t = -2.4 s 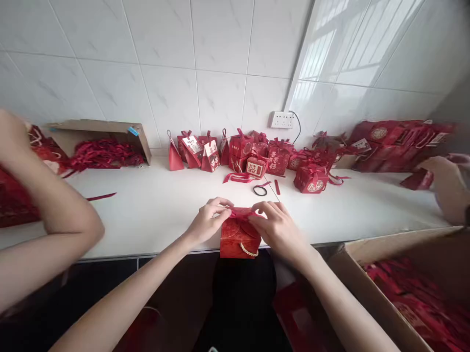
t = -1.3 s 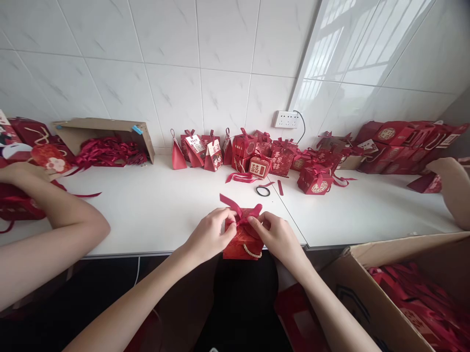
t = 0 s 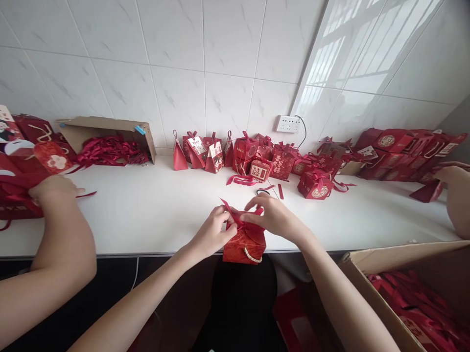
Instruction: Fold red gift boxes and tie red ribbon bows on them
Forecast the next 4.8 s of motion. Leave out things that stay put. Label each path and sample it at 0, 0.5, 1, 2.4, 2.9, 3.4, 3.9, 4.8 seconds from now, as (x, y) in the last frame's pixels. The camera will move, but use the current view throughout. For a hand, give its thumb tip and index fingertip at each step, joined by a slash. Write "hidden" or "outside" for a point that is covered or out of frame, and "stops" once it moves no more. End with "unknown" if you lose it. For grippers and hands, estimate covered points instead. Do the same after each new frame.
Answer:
orange-red patterned gift box with gold cord handle: (244, 243) (246, 246) (247, 246) (244, 242) (245, 238) (232, 227) (236, 232) (235, 234)
red satin ribbon: (241, 217) (243, 221) (251, 228) (244, 224) (244, 222) (234, 213) (234, 221) (233, 225)
left hand: (236, 225)/(235, 230) (235, 226)/(245, 227) (242, 225)/(247, 228) (232, 223)/(223, 232) (238, 237)/(228, 217) (226, 208)/(231, 208) (233, 216)/(242, 216) (237, 215)/(244, 219)
right hand: (245, 214)/(247, 212) (241, 212)/(243, 217) (234, 209)/(236, 214) (263, 225)/(270, 236) (268, 224)/(261, 220) (258, 227)/(257, 242) (249, 242)/(251, 258) (256, 224)/(256, 232)

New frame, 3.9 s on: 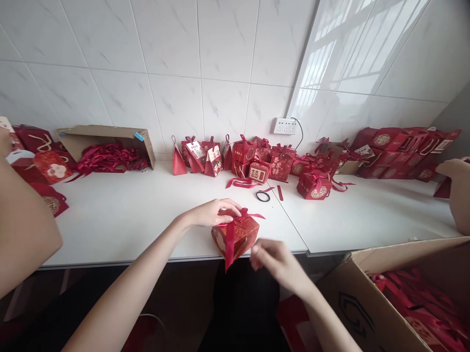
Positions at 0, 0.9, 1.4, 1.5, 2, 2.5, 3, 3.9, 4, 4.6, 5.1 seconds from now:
left hand: (232, 220)/(241, 219) (236, 218)/(243, 222) (239, 217)/(245, 221) (240, 217)/(245, 221) (240, 218)/(244, 222) (240, 219)/(245, 223) (220, 210)/(205, 225) (219, 207)/(223, 212) (220, 210)/(223, 218) (228, 208)/(222, 213) (229, 206)/(223, 211)
right hand: (248, 245)/(252, 261) (256, 227)/(255, 235) (249, 229)/(260, 246) (250, 228)/(262, 246) (270, 250)/(281, 259) (253, 243)/(258, 262) (243, 200)/(254, 217) (246, 208)/(256, 222) (245, 209)/(256, 223) stops

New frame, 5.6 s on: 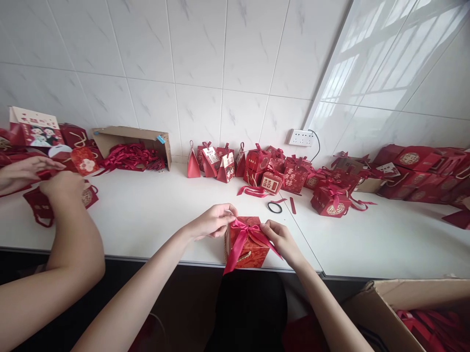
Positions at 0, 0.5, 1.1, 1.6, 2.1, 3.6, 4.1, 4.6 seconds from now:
red satin ribbon: (245, 229) (245, 229) (244, 229) (245, 229) (244, 231) (244, 232) (245, 231) (253, 240)
left hand: (238, 218)/(235, 219) (245, 223)/(240, 225) (241, 219)/(239, 223) (238, 219)/(237, 221) (240, 222)/(239, 225) (231, 223)/(226, 235) (228, 222)/(225, 235) (238, 228)/(235, 232)
right hand: (260, 222)/(269, 236) (260, 220)/(270, 234) (260, 221)/(269, 235) (260, 221)/(270, 235) (259, 223)/(270, 236) (259, 222)/(270, 238) (268, 221)/(264, 235) (255, 258)/(273, 218)

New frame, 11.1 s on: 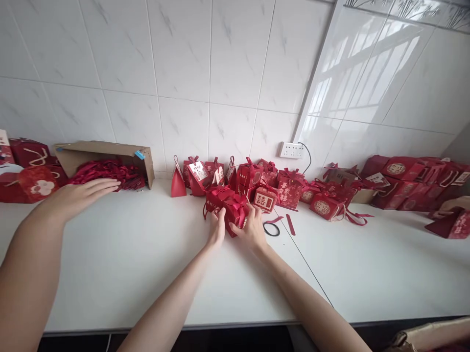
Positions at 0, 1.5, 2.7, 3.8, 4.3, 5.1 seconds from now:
red hexagonal gift box with gold emblem: (234, 214) (242, 217) (241, 219) (243, 225) stops
red satin ribbon: (234, 200) (244, 212) (225, 207) (241, 210) stops
left hand: (220, 208)/(225, 202) (241, 220)/(231, 199) (185, 200)/(188, 206) (221, 215)/(219, 227) (225, 218)/(226, 233) (224, 218)/(225, 231)
right hand: (229, 223)/(243, 204) (259, 206)/(258, 205) (296, 199)/(303, 204) (255, 221)/(255, 222) (255, 224)/(251, 224) (255, 224)/(251, 224)

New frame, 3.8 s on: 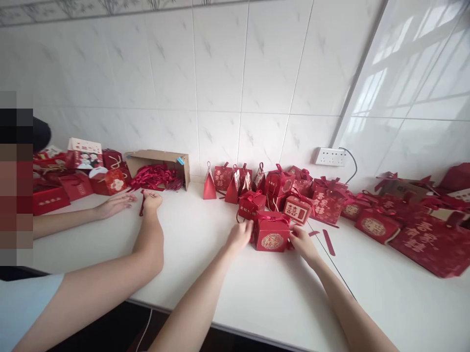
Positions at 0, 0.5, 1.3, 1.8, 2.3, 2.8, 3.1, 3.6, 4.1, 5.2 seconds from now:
red hexagonal gift box with gold emblem: (272, 234) (270, 234) (270, 234) (268, 235) (269, 249) (268, 253) (270, 254) (274, 254) (269, 251) (268, 251)
red satin ribbon: (270, 218) (270, 218) (270, 217) (266, 217) (262, 254) (260, 253) (265, 249) (279, 235) (286, 225) (325, 241)
left hand: (250, 220)/(248, 232) (253, 224)/(254, 239) (252, 224)/(253, 237) (251, 214)/(251, 211) (268, 231)/(271, 225) (269, 232)/(271, 233) (275, 229)/(272, 234) (278, 236)/(275, 236) (241, 203)/(244, 209) (235, 195)/(239, 209)
right hand: (286, 231)/(285, 232) (286, 235)/(281, 234) (285, 234)/(281, 234) (287, 218)/(284, 218) (275, 230)/(273, 231) (279, 227)/(277, 233) (276, 234)/(277, 236) (287, 225)/(286, 230) (320, 212)/(313, 216) (342, 208)/(341, 218)

